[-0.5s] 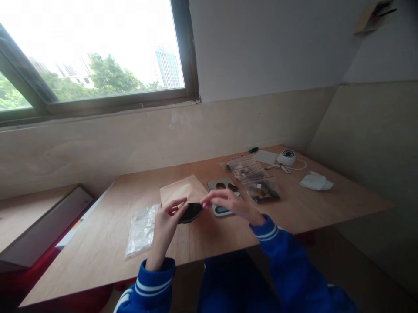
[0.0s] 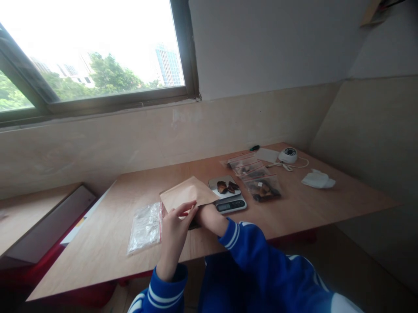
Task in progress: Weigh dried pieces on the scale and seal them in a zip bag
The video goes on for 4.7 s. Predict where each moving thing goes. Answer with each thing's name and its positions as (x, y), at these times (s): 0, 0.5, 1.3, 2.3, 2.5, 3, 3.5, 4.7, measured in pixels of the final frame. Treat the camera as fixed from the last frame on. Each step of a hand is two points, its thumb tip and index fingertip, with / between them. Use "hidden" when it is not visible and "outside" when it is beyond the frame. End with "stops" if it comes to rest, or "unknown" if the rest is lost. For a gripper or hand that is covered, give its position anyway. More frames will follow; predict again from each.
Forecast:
brown kraft paper pouch: (187, 197) (187, 197) (187, 200) (186, 201) (180, 202) (178, 204) stops
dried brown piece: hidden hidden (226, 173) (205, 188) (202, 191) (200, 192) (198, 192) (222, 195)
left hand: (196, 207)/(195, 203) (197, 208)/(197, 203) (192, 216)/(192, 210) (189, 219)/(190, 213) (176, 218)/(176, 213) (170, 222)/(170, 217) (168, 221)/(168, 217) (172, 223)/(171, 219)

